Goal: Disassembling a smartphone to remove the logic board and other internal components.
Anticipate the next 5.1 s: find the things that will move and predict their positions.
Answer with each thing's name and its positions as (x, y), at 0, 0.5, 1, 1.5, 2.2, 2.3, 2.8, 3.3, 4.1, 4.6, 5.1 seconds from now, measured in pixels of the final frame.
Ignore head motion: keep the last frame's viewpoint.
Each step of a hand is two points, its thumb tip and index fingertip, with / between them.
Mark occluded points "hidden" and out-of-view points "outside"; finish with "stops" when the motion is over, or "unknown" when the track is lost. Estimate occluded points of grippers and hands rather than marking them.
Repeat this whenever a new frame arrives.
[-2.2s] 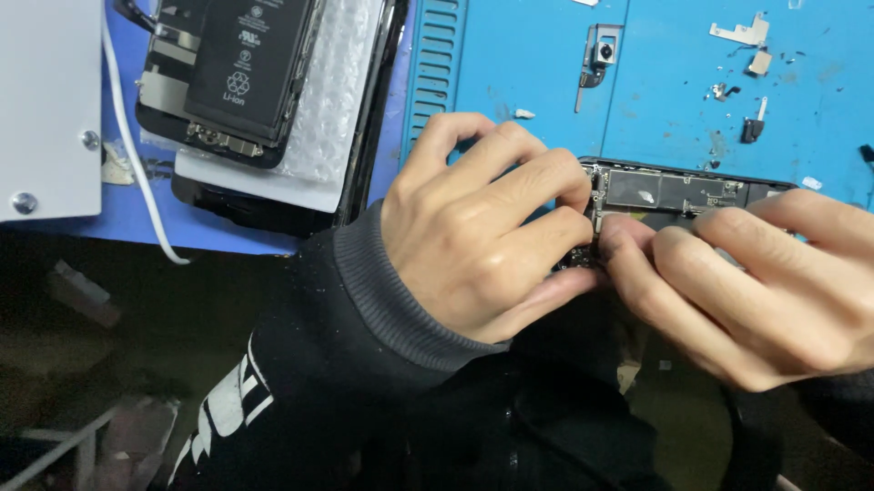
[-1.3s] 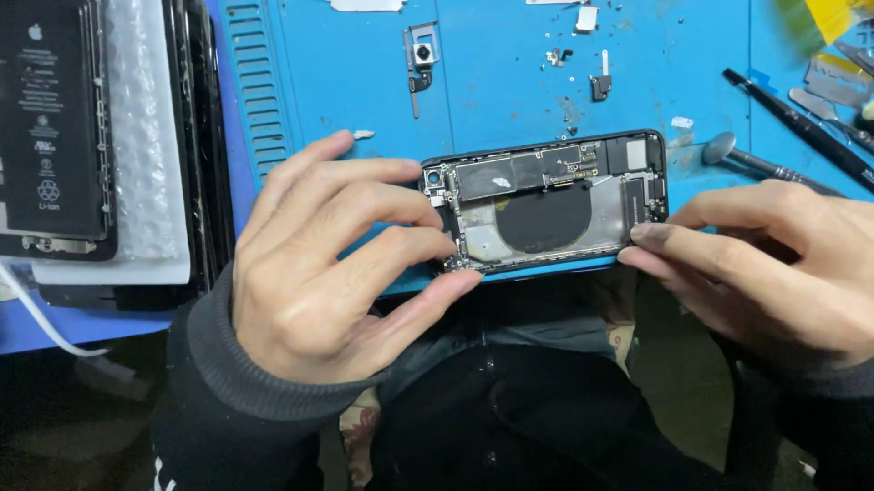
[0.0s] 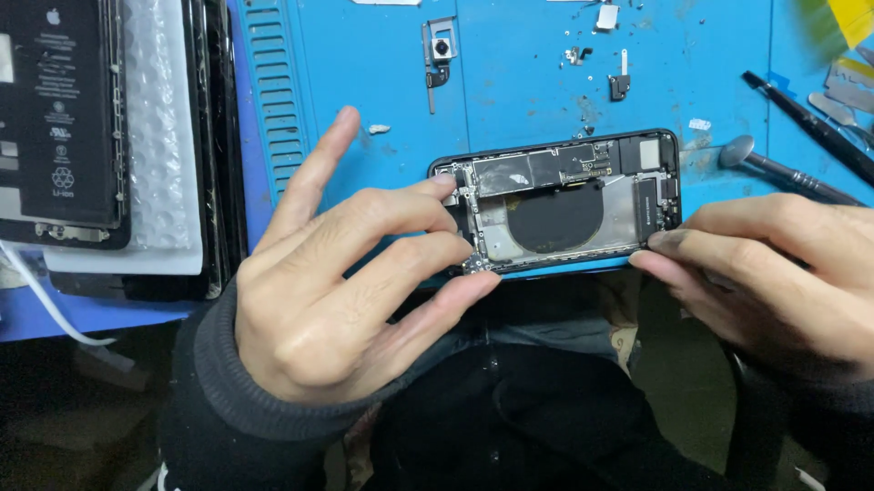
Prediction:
open black smartphone housing: (557, 205) (528, 227) (514, 240) (533, 248) (540, 217) (539, 218) (544, 233) (514, 261) (511, 234) (509, 235) (523, 229)
phone logic board: (537, 169) (537, 169) (522, 178) (550, 173) (519, 150) (518, 150) (518, 157) (501, 172) hidden hidden (499, 187)
left hand: (481, 274)/(457, 250) (479, 289)/(459, 261) (477, 308)/(445, 264) (503, 217)/(497, 157) (487, 178)/(468, 142) (486, 175)/(469, 140) (483, 182)/(468, 139) (467, 175)/(447, 137) unknown
right hand: (660, 266)/(669, 235) (565, 206)/(563, 137) (552, 195)/(535, 137) (552, 199)/(560, 105) (635, 256)/(650, 225) (638, 255)/(650, 231) (687, 271)/(662, 235) (658, 295)/(654, 253) (669, 228)/(695, 222) (663, 230)/(693, 222) (686, 214)/(697, 210)

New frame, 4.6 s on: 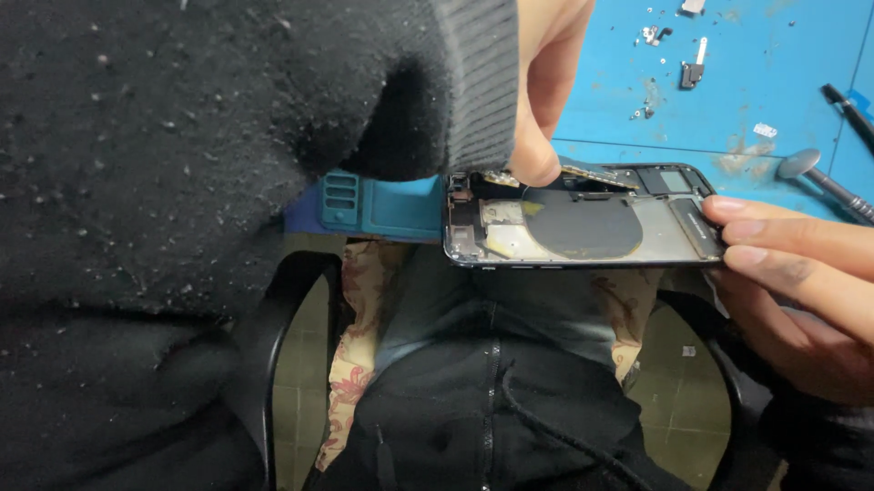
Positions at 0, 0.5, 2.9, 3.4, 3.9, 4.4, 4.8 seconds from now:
open black smartphone housing: (583, 218) (587, 223) (571, 276) (561, 289) (545, 286) (583, 305) (583, 305)
phone logic board: hidden (569, 182) (571, 194) (562, 187) (534, 202) (538, 222) (557, 257)
right hand: (719, 255)/(759, 244) (740, 247)/(757, 240) (758, 349)/(733, 319) (674, 369)/(646, 332) (647, 338)/(640, 308) (667, 313)/(704, 288) (654, 246)/(633, 228)

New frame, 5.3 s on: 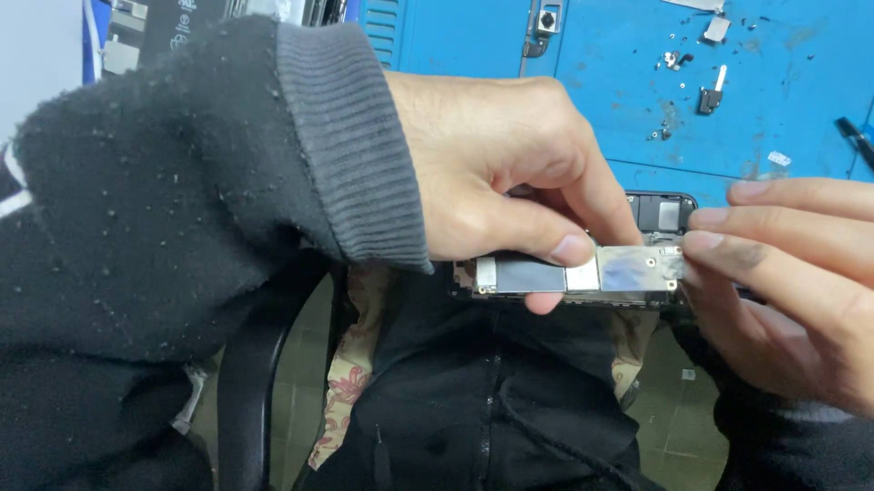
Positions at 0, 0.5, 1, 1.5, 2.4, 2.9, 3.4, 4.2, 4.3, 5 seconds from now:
open black smartphone housing: (649, 218) (649, 218) (649, 218) (649, 218) (649, 218) (649, 218) (571, 252) (583, 258) (583, 256) (584, 271)
phone logic board: (579, 271) (586, 267) (603, 219) (602, 225) (603, 238) (566, 165) (511, 160) (514, 157) (514, 155) (518, 161)
left hand: (593, 265)/(640, 279) (611, 264)/(648, 262) (624, 281)/(659, 235) (613, 254)/(653, 206) (598, 266)/(659, 202) (502, 203)/(537, 144) (455, 205)/(496, 140) (459, 203)/(491, 140) (462, 199)/(493, 140) (462, 187)/(501, 137)
right hand: (680, 244)/(722, 232) (691, 250)/(715, 235) (687, 241)/(717, 223) (691, 267)/(716, 247) (693, 260)/(730, 256) (698, 286)/(698, 251) (657, 297)/(653, 231) (629, 305)/(623, 222) (630, 296)/(631, 224) (629, 316)/(651, 238)

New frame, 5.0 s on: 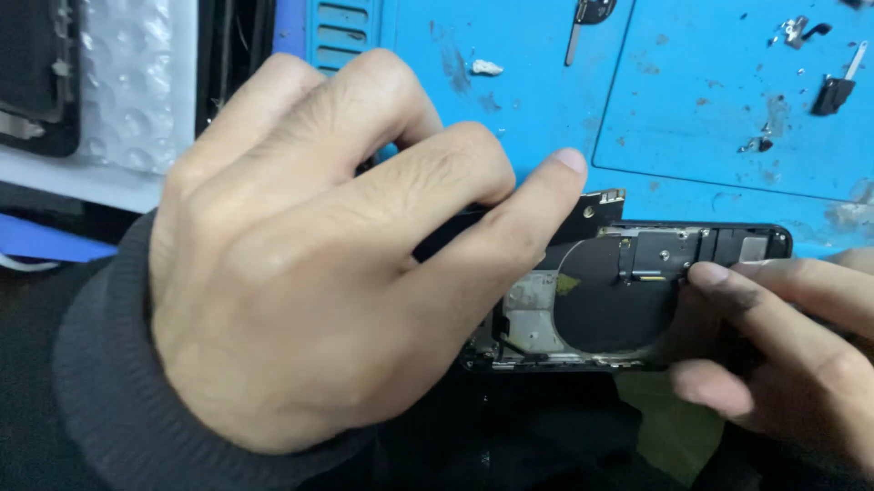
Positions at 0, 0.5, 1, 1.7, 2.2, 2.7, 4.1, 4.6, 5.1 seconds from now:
open black smartphone housing: (621, 296) (658, 341) stops
phone logic board: (587, 214) (721, 367) (753, 358) outside hidden (680, 87) outside (778, 129) (796, 147)
left hand: (494, 245)/(560, 170) (667, 403)/(797, 297) (748, 447)/outside outside unknown
right hand: (674, 353)/(719, 268) (704, 316)/(826, 253) (826, 380)/outside outside outside outside unknown

